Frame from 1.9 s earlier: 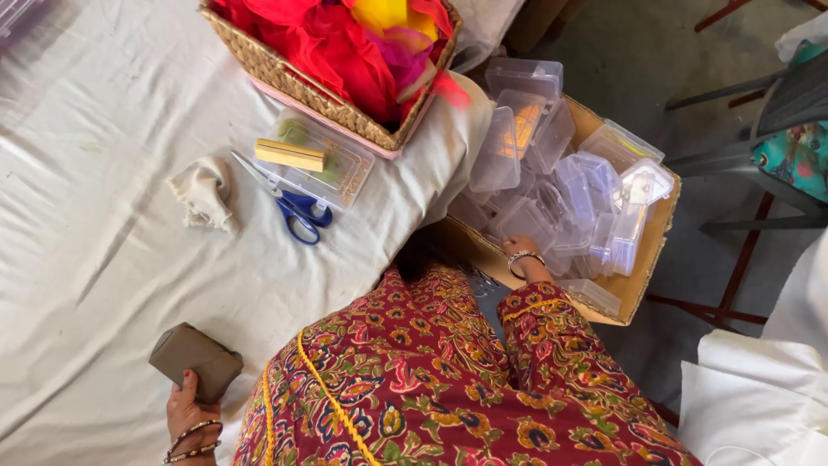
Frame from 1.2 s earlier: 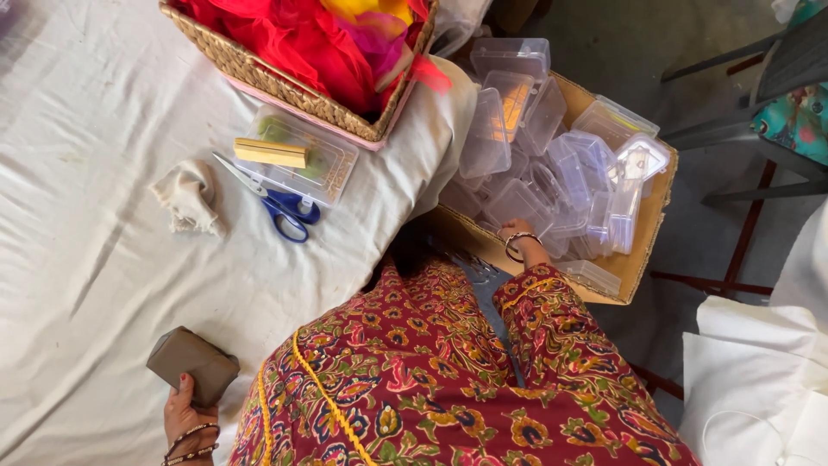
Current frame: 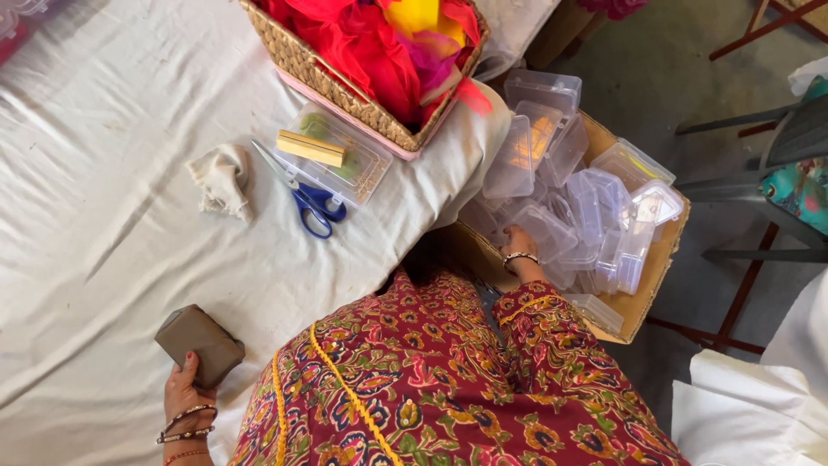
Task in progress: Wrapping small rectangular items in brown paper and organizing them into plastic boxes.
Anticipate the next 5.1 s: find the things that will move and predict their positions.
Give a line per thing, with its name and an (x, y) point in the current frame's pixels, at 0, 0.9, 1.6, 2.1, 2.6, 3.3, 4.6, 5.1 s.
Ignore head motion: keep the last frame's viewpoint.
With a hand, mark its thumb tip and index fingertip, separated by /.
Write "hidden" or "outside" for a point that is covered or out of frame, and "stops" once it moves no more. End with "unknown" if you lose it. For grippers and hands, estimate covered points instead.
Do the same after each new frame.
dark brown wrapped packet: (199, 343) (192, 344) (181, 357) (184, 360) (189, 358) (186, 360) (137, 373) (188, 329)
clear plastic box with hinged lid: (542, 234) (507, 187) (249, 249) (235, 249) (180, 273) (172, 294) (191, 269) (198, 276)
left hand: (189, 353)/(196, 344) (180, 352)/(189, 341) (173, 366)/(181, 351) (177, 372)/(182, 354) (181, 370)/(184, 350) (177, 372)/(183, 352) (151, 392)/(111, 380) (200, 340)/(175, 327)
right hand: (505, 244)/(508, 230) (550, 164)/(545, 162) (276, 216)/(274, 210) (248, 231)/(264, 234) (213, 272)/(177, 263) (172, 283)/(132, 256) (218, 247)/(196, 238) (225, 253)/(201, 241)

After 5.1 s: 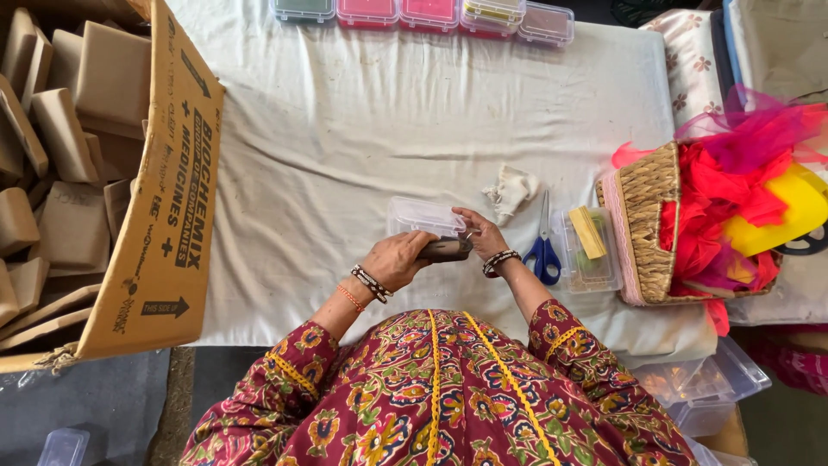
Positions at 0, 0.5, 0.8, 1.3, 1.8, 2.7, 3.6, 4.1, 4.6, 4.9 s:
dark brown wrapped packet: (437, 249) (430, 263) (424, 239) (433, 234) (430, 262) (445, 269) (441, 271) (441, 271) (436, 264) (436, 265)
clear plastic box with hinged lid: (426, 223) (426, 235) (428, 224) (433, 237) (438, 274) (443, 267) (441, 265) (441, 259) stops
left hand: (431, 261)/(431, 240) (420, 272)/(421, 254) (417, 247)/(414, 227) (423, 240)/(427, 224) (431, 264)/(426, 250) (443, 271)/(439, 259) (425, 247)/(420, 248) (423, 245)/(407, 216) (413, 228)/(416, 227) (414, 236)/(418, 231)
right hand: (457, 230)/(453, 209) (458, 223)/(454, 209) (456, 222)/(452, 210) (457, 222)/(449, 221) (453, 231)/(446, 231) (473, 216)/(463, 218) (472, 216)/(461, 217) (489, 210)/(473, 214) (436, 274)/(429, 255) (443, 271)/(439, 256)

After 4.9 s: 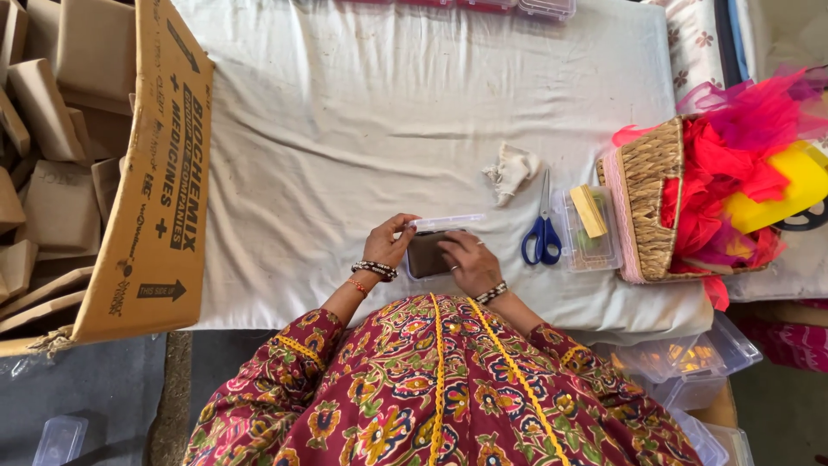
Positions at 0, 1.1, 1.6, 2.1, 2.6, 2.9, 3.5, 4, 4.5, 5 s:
dark brown wrapped packet: (436, 255) (437, 238) (451, 231) (404, 193) (377, 195) (376, 199) (379, 195) (381, 194) (380, 199) (390, 197)
clear plastic box with hinged lid: (440, 249) (438, 240) (451, 233) (404, 194) (377, 196) (376, 199) (379, 197) (380, 197) (379, 200) (387, 197)
small white cloth rag: (511, 172) (511, 172) (511, 172) (511, 172) (511, 172) (500, 167) (366, 197) (378, 201) (419, 225) (342, 195)
left hand: (413, 225)/(416, 220) (412, 247)/(398, 224) (432, 240)/(416, 210) (390, 208)/(360, 179) (355, 205)/(339, 176) (352, 202)/(340, 181) (358, 212)/(346, 177) (350, 196)/(348, 176) (359, 211)/(347, 179) (362, 216)/(350, 177)
right hand: (443, 260)/(438, 246) (470, 248)/(475, 239) (481, 231)/(475, 235) (488, 237)/(481, 241) (475, 189)/(481, 167) (475, 191)/(488, 174) (364, 216)/(358, 183) (349, 225)/(355, 187) (418, 242)/(421, 204) (341, 218)/(339, 192)

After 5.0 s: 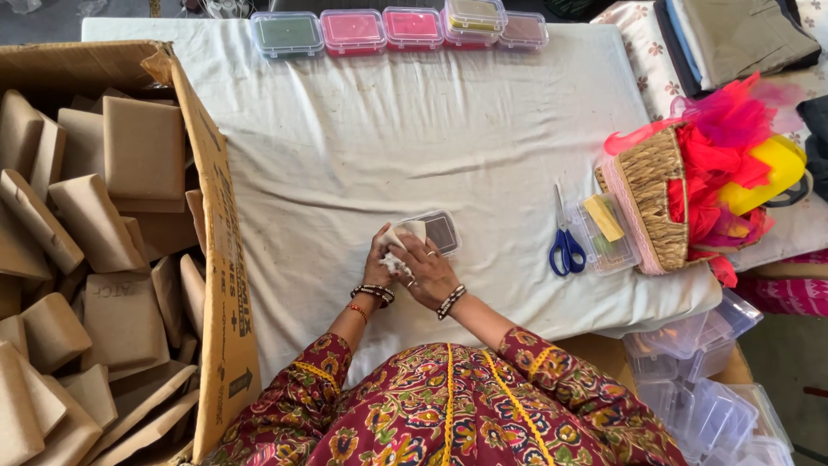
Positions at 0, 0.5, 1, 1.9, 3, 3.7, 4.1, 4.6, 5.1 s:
small white cloth rag: (402, 247) (415, 241) (438, 232) (420, 241) (440, 237) (416, 234) (446, 220) (430, 247) (427, 224)
left hand: (408, 258)/(389, 223) (394, 243)/(388, 224) (403, 242)/(390, 221) (387, 231)/(392, 218) (408, 243)/(393, 221) (398, 235)/(397, 223) (409, 244)/(394, 221) (408, 246)/(396, 220) (398, 236)/(397, 222)
right hand: (402, 268)/(398, 244) (415, 258)/(412, 233) (438, 245)/(438, 220) (412, 267)/(405, 234) (429, 261)/(437, 227) (410, 264)/(412, 232) (432, 240)/(436, 207) (418, 283)/(420, 247) (412, 256)/(420, 216)

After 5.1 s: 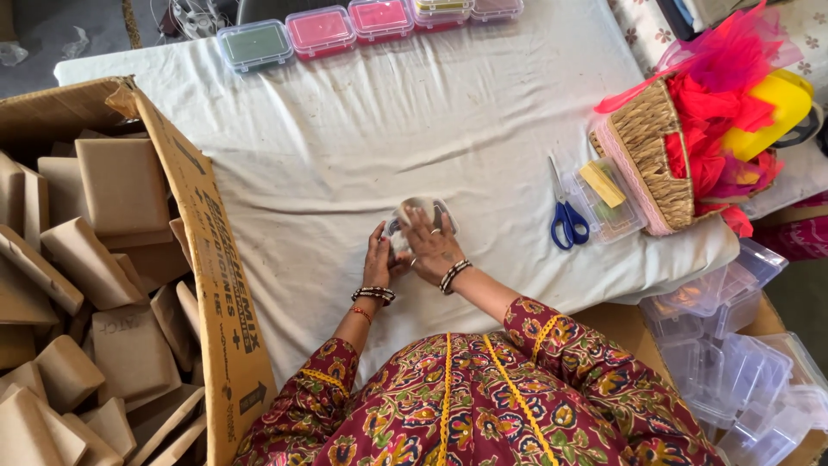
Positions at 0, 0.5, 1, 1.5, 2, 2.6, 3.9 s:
small white cloth rag: (413, 221) (444, 225) (426, 215) (410, 243) (415, 216) (443, 221) (427, 218)
right hand: (402, 255)/(405, 214) (433, 251)/(440, 214) (411, 244)/(413, 203) (403, 285)/(401, 241) (400, 244)/(407, 206) (429, 248)/(438, 207) (415, 249)/(417, 206)

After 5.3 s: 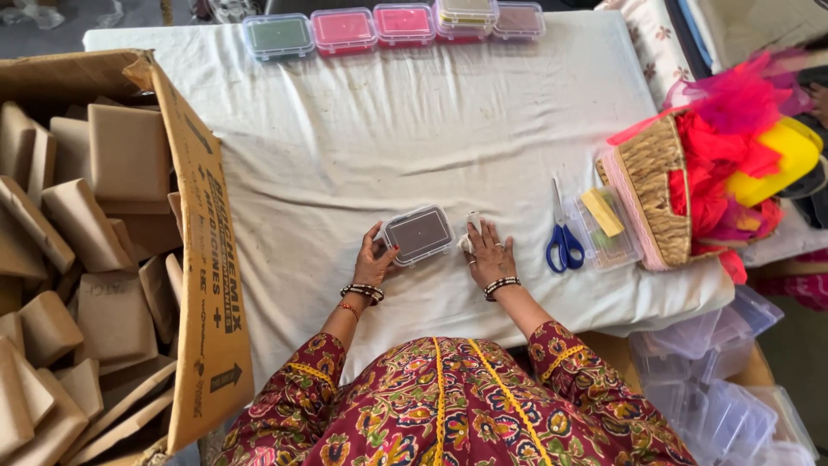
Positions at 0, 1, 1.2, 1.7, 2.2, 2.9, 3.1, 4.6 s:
dark brown wrapped packet: (418, 234) (419, 236) (422, 235) (416, 240) (356, 216) (303, 120) (266, 59) (223, 26)
clear plastic box with hinged lid: (418, 236) (419, 237) (422, 237) (417, 242) (357, 217) (304, 122) (266, 59) (224, 28)
small white cloth rag: (471, 234) (447, 229) (461, 227) (458, 230) (436, 198) (422, 200) (425, 205) (429, 216)
left hand: (398, 248)/(379, 222) (391, 243)/(380, 228) (410, 256)/(378, 228) (412, 259)/(374, 234) (332, 223)/(316, 223) (295, 141)/(269, 143) (254, 77)/(231, 79) (276, 77)/(227, 64)
right hand: (467, 254)/(469, 223) (451, 246)/(440, 218) (457, 242)/(450, 218) (455, 246)/(450, 226) (438, 212)/(435, 194) (426, 218)/(420, 183) (428, 219)/(421, 183) (434, 232)/(426, 193)

